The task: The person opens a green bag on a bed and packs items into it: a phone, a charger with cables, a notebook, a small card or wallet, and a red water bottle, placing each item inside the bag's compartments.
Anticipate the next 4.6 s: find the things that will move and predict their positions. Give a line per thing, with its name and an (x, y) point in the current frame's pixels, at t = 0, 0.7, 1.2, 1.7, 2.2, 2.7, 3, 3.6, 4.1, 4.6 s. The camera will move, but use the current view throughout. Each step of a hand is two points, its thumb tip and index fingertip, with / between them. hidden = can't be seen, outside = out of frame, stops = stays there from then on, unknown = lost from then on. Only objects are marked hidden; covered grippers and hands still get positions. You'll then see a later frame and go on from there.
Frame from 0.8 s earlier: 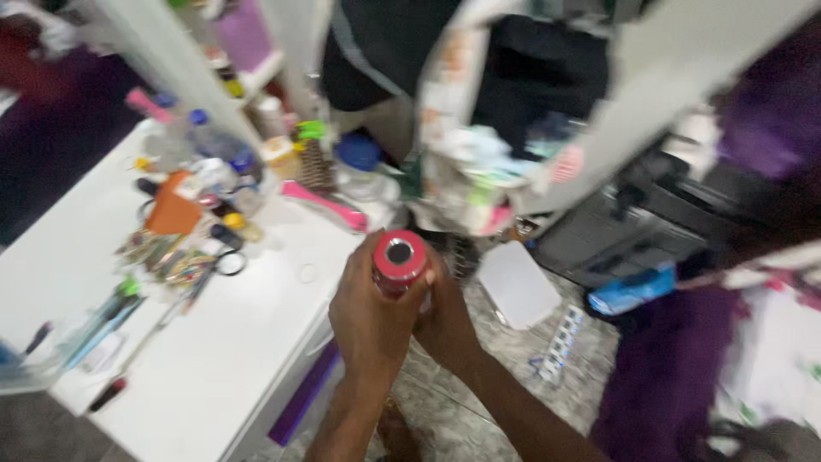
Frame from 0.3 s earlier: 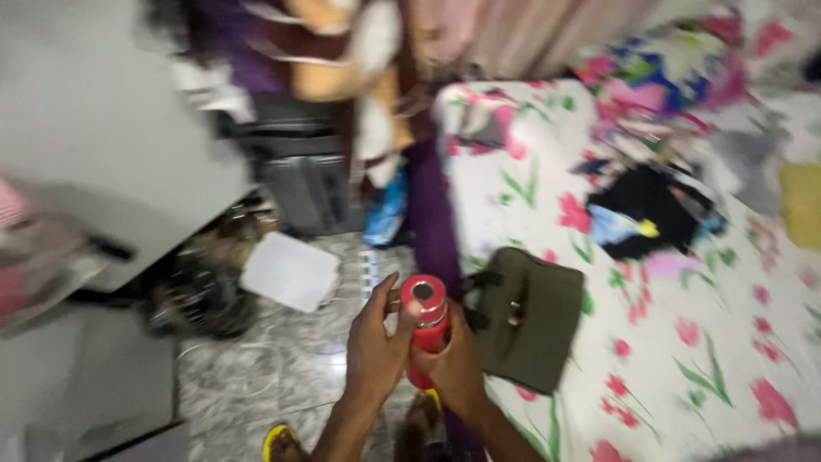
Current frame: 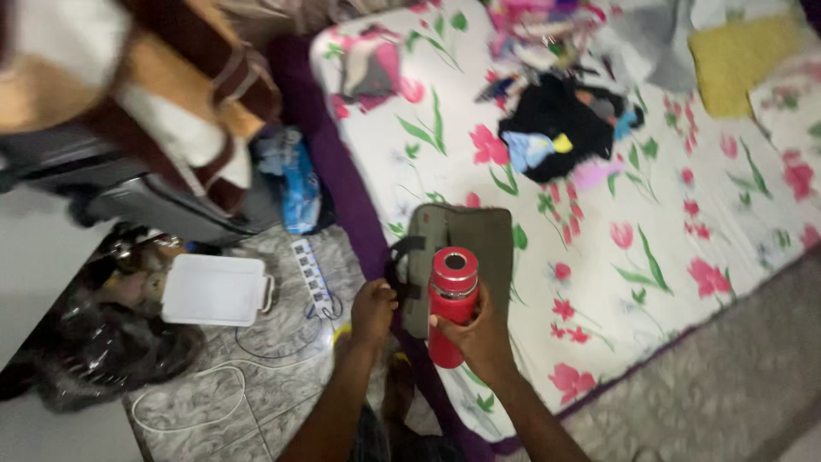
red water bottle: (450, 308) (446, 295) (435, 297) (448, 297) (547, 304) (604, 306) (545, 318) (523, 273) (515, 278) (516, 277)
olive green bag: (464, 263) (464, 263) (461, 270) (461, 264) (468, 269) (496, 275) (503, 267) (500, 271) (496, 274) (503, 270)
left hand: (385, 283)/(384, 280) (415, 279)/(417, 286) (413, 261)/(427, 271) (421, 271)/(434, 275) (427, 291)/(424, 288) (485, 312)/(501, 273) (509, 327)/(505, 285) (504, 311)/(508, 285) (519, 325)/(502, 273) (497, 320)/(500, 274)
right hand: (432, 319)/(461, 278) (436, 290)/(447, 266) (425, 299)/(437, 264) (445, 293)/(446, 277) (575, 293)/(565, 279) (611, 292)/(627, 287) (536, 274)/(537, 270) (523, 247)/(550, 241) (528, 319)/(535, 312) (504, 328)/(521, 322)

